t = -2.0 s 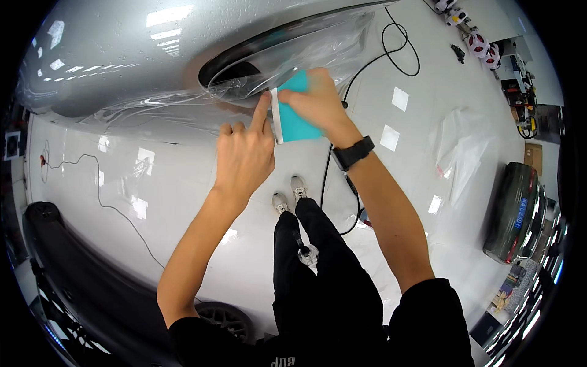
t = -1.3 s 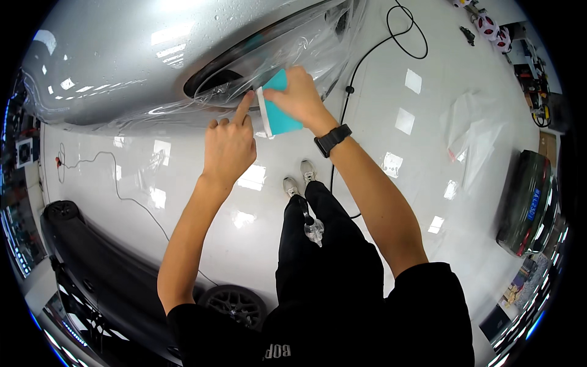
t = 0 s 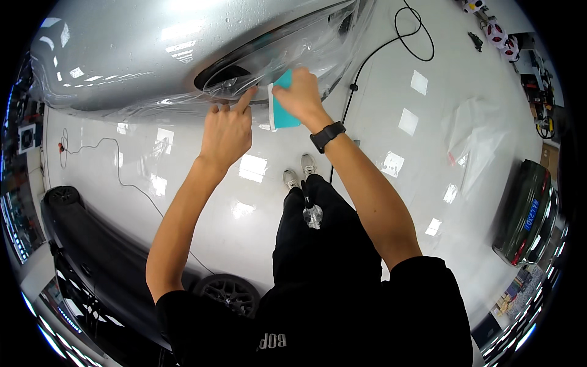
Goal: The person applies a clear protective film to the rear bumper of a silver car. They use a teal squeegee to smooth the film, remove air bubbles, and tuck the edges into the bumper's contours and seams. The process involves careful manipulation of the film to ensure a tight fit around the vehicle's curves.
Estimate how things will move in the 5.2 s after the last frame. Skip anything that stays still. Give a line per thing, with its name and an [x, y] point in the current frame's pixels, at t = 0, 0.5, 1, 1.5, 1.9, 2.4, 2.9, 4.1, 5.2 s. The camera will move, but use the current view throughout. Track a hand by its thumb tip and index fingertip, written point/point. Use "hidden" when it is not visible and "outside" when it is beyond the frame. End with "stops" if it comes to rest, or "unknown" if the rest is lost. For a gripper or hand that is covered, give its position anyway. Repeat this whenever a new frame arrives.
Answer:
teal squeegee: [285, 101] [278, 97] [286, 101] [282, 96] [286, 98] [275, 91] [275, 101] [275, 97] [290, 118]
right hand: [271, 86]/[284, 82] [269, 86]/[281, 81] [271, 83]/[281, 79] [272, 83]/[282, 79] [271, 81]/[282, 78] [286, 96]/[278, 87] [283, 102]/[275, 90] [284, 101]/[271, 94] [277, 106]/[285, 96]

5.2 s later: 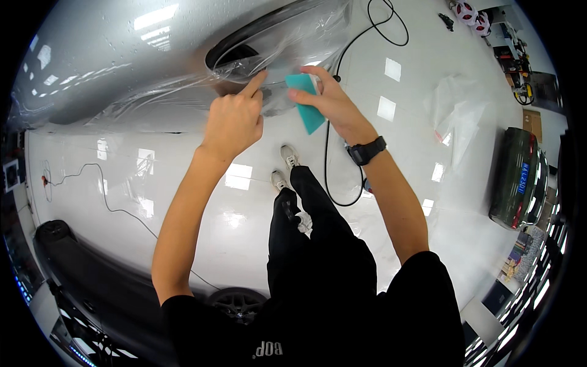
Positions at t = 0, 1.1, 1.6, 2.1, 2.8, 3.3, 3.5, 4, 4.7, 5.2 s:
teal squeegee: [305, 102] [293, 93] [292, 95] [292, 94] [291, 94] [292, 95] [295, 97] [291, 93] stops
left hand: [251, 115]/[251, 107] [251, 118]/[252, 111] [250, 117]/[251, 110] [247, 117]/[250, 111] [248, 117]/[249, 111] [249, 117]/[250, 110] [247, 117]/[248, 109] [252, 117]/[266, 91] [250, 119]/[277, 81] [249, 119]/[277, 79]
right hand: [294, 89]/[296, 80] [282, 70]/[284, 76] [282, 74]/[285, 81] [283, 73]/[283, 78] [280, 72]/[286, 76] [279, 71]/[285, 73] [282, 73]/[290, 77] [281, 68]/[285, 72] [279, 71]/[282, 74] [280, 69]/[277, 68]

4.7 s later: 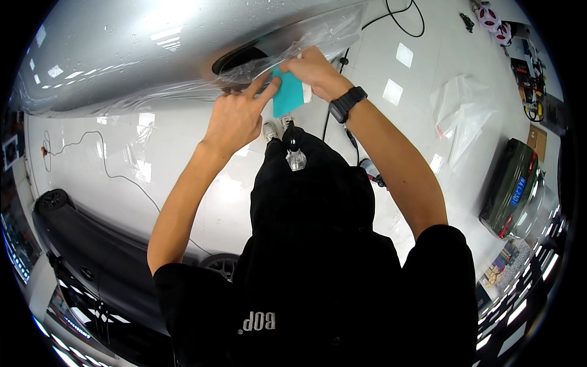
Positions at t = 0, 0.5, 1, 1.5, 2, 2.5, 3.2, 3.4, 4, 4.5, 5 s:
teal squeegee: [289, 90] [288, 89] [288, 88] [285, 89] [281, 90] [284, 92] [307, 104] [330, 126] [321, 130] [323, 101] [282, 79]
left hand: [248, 113]/[276, 80] [248, 113]/[276, 78] [247, 112]/[275, 78] [246, 112]/[273, 79] [246, 112]/[271, 79] [247, 113]/[271, 82] [248, 113]/[266, 85] [261, 114]/[275, 85] [273, 112]/[278, 85] [281, 119]/[282, 93] [282, 122]/[280, 103]
right hand: [279, 67]/[282, 70] [280, 66]/[277, 63] [279, 66]/[277, 64] [276, 66]/[278, 67] [274, 64]/[277, 68] [276, 65]/[280, 68] [301, 80]/[303, 84] [326, 104]/[328, 107] [318, 119]/[314, 110] [318, 102]/[312, 84] [294, 83]/[283, 75]

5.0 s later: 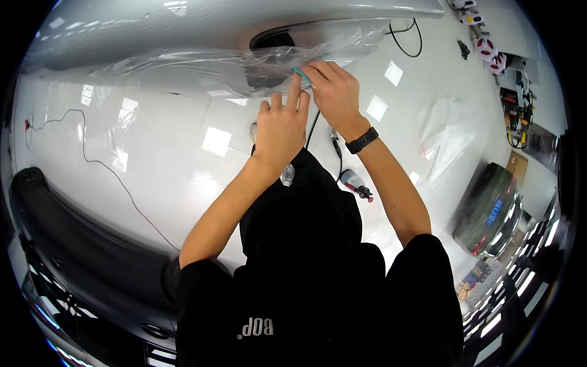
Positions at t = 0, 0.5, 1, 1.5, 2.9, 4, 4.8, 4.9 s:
teal squeegee: [302, 74] [306, 67] [303, 70] [300, 68] [348, 104] [296, 91] [283, 91] [283, 91]
left hand: [292, 119]/[296, 97] [296, 114]/[301, 96] [295, 118]/[299, 100] [294, 117]/[298, 97] [310, 109]/[316, 87] [272, 55]/[276, 48] [273, 59]/[271, 50] [274, 60]/[273, 51]
right hand: [313, 80]/[305, 70] [316, 78]/[310, 64] [311, 80]/[308, 67] [312, 80]/[305, 64] [335, 108]/[343, 82] [305, 72]/[301, 83] [292, 71]/[289, 85] [293, 71]/[290, 86]

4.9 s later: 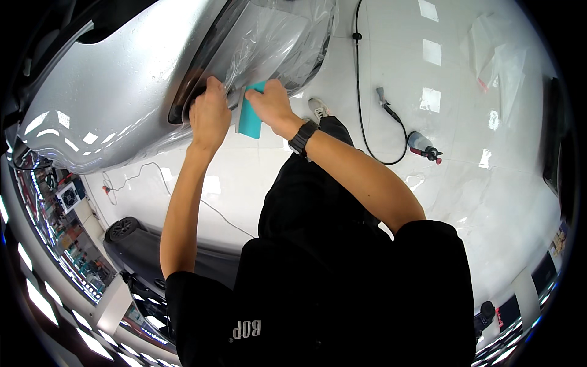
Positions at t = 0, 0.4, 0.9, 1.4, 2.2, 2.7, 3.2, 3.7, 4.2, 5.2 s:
teal squeegee: [250, 111] [251, 112] [241, 114] [241, 113] [280, 106] [275, 95] [262, 89] [256, 81] [247, 80] [249, 81]
clear protective film: [225, 84] [225, 84] [225, 84] [226, 83] [217, 95] stops
left hand: [224, 96]/[218, 91] [222, 96]/[217, 91] [221, 94]/[218, 92] [222, 100]/[217, 92] [234, 145]/[235, 130] [239, 134]/[237, 117] [248, 126]/[243, 111] [246, 126]/[244, 116] [245, 121]/[242, 111] [247, 118]/[244, 112]
right hand: [247, 92]/[256, 102] [247, 91]/[257, 103] [238, 91]/[246, 97] [237, 95]/[242, 96] [271, 94]/[270, 94] [276, 99]/[277, 95] [276, 89]/[258, 82] [256, 86]/[256, 80] [244, 81]/[240, 79] [242, 81]/[240, 80]

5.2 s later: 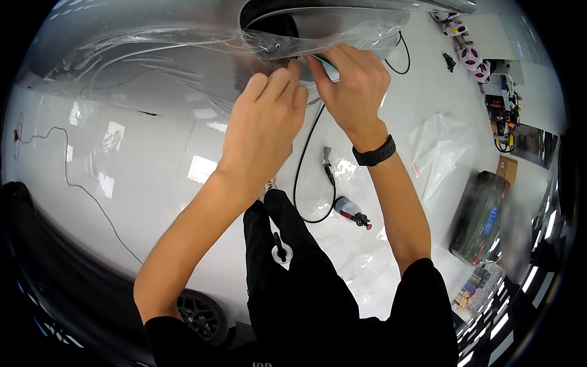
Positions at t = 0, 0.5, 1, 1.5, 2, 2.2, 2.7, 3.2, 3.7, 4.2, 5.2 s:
teal squeegee: [327, 67] [330, 68] [322, 61] [312, 92] [313, 76] [284, 62] [297, 66] [312, 89] [358, 83] [387, 80] [355, 81]
clear protective film: [293, 44] [293, 44] [293, 44] [293, 44] [293, 44] [293, 44] [293, 44] [293, 44] [290, 62] [284, 56] [319, 56]
left hand: [275, 112]/[286, 100] [275, 117]/[289, 101] [273, 116]/[288, 99] [266, 121]/[283, 103] [279, 187]/[288, 170] [260, 206]/[265, 191] [253, 152]/[267, 121] [241, 80]/[261, 44] [202, 57]/[209, 39] [223, 50]/[228, 35] [321, 35]/[324, 37]
right hand: [313, 62]/[321, 58] [317, 61]/[323, 57] [313, 67]/[325, 63] [300, 68]/[299, 70] [312, 90]/[315, 81] [287, 79]/[290, 75] [300, 71]/[284, 61] [313, 94]/[304, 72] [350, 62]/[356, 45] [335, 56]/[332, 56] [336, 55]/[346, 57]

